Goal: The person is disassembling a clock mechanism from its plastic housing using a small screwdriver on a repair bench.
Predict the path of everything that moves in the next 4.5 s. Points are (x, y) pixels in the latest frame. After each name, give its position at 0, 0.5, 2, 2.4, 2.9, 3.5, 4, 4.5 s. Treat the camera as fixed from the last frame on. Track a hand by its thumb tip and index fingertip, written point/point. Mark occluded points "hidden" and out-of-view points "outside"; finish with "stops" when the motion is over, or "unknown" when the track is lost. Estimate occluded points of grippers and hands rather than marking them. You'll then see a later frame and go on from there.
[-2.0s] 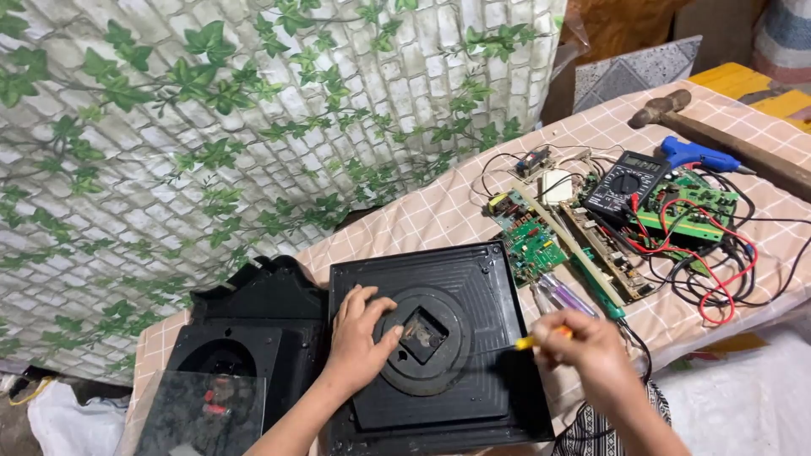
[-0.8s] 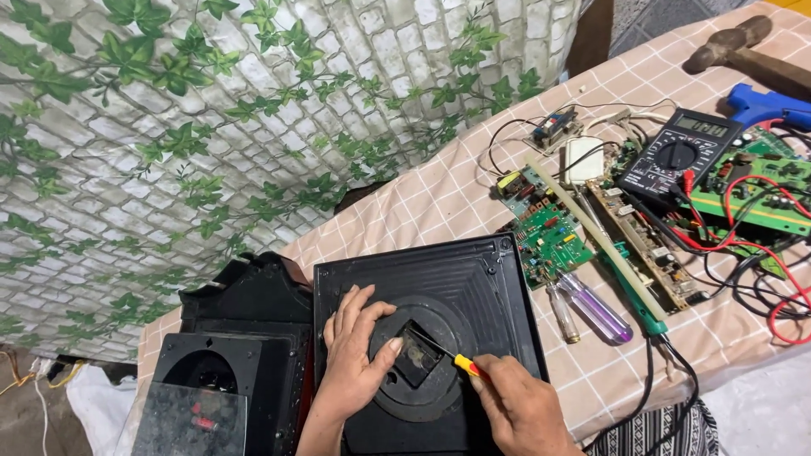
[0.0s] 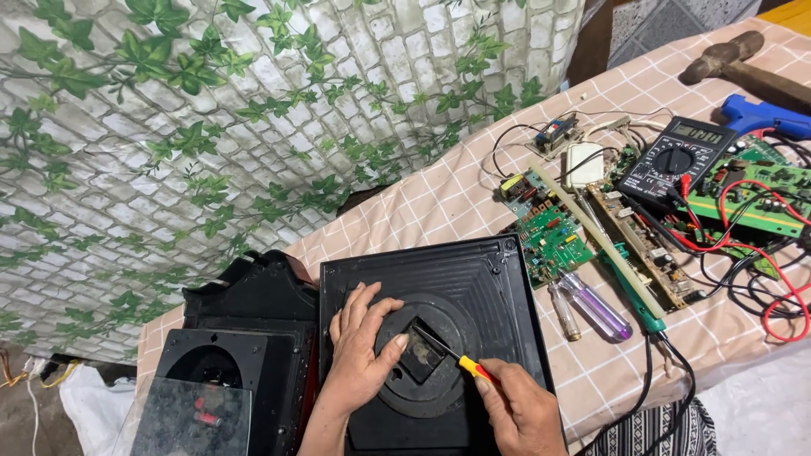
small yellow-handled screwdriver: (469, 365) (465, 368) (460, 363) (490, 365) (507, 363) (504, 366) (476, 380) (463, 373)
square black plastic clock housing: (428, 352) (432, 350) (431, 352) (434, 352) (442, 360) (443, 365) (430, 360) (429, 363)
left hand: (404, 336)/(403, 308) (407, 334)/(405, 307) (405, 336)/(404, 310) (410, 339)/(413, 321) (415, 360)/(422, 335) (427, 369)/(423, 340) (413, 368)/(410, 302) (410, 368)/(413, 306)
right hand: (480, 382)/(476, 365) (473, 387)/(473, 366) (469, 378)/(466, 353) (495, 385)/(488, 364) (510, 383)/(502, 366) (506, 386)/(499, 367) (481, 394)/(479, 379) (468, 384)/(465, 372)

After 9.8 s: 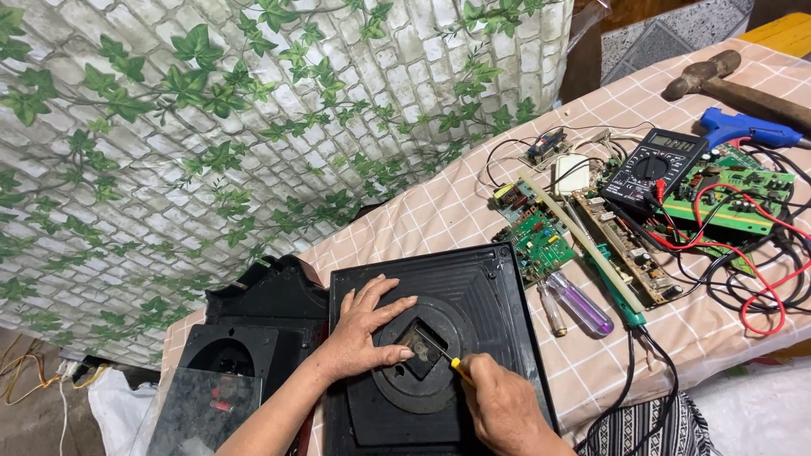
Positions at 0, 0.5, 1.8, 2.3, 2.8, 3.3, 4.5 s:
left hand: (410, 352)/(416, 301) (409, 352)/(416, 300) (410, 354)/(417, 301) (409, 354)/(415, 301) (408, 355)/(415, 302) (405, 345)/(416, 301) (401, 317)/(408, 283)

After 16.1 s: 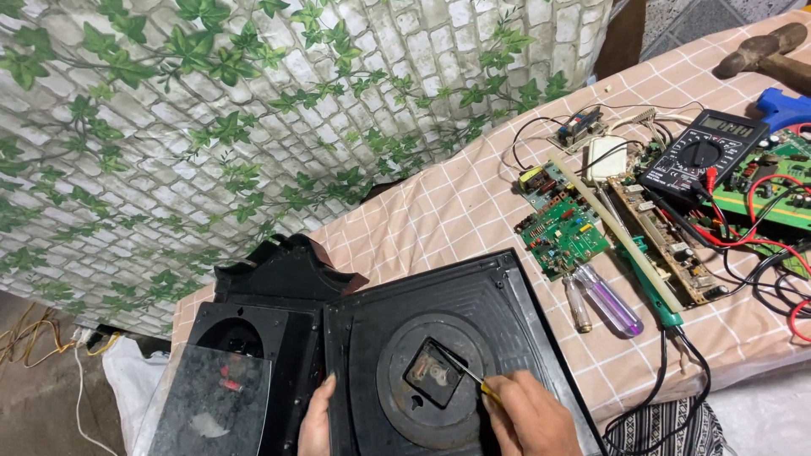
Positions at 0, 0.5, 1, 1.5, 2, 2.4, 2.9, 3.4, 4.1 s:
left hand: (330, 378)/(342, 372) (327, 389)/(335, 382) (357, 383)/(351, 365) (444, 417)/(425, 345) (446, 407)/(432, 338) (446, 408)/(432, 337) (447, 408)/(432, 338) (448, 409)/(432, 337) (439, 417)/(429, 338)

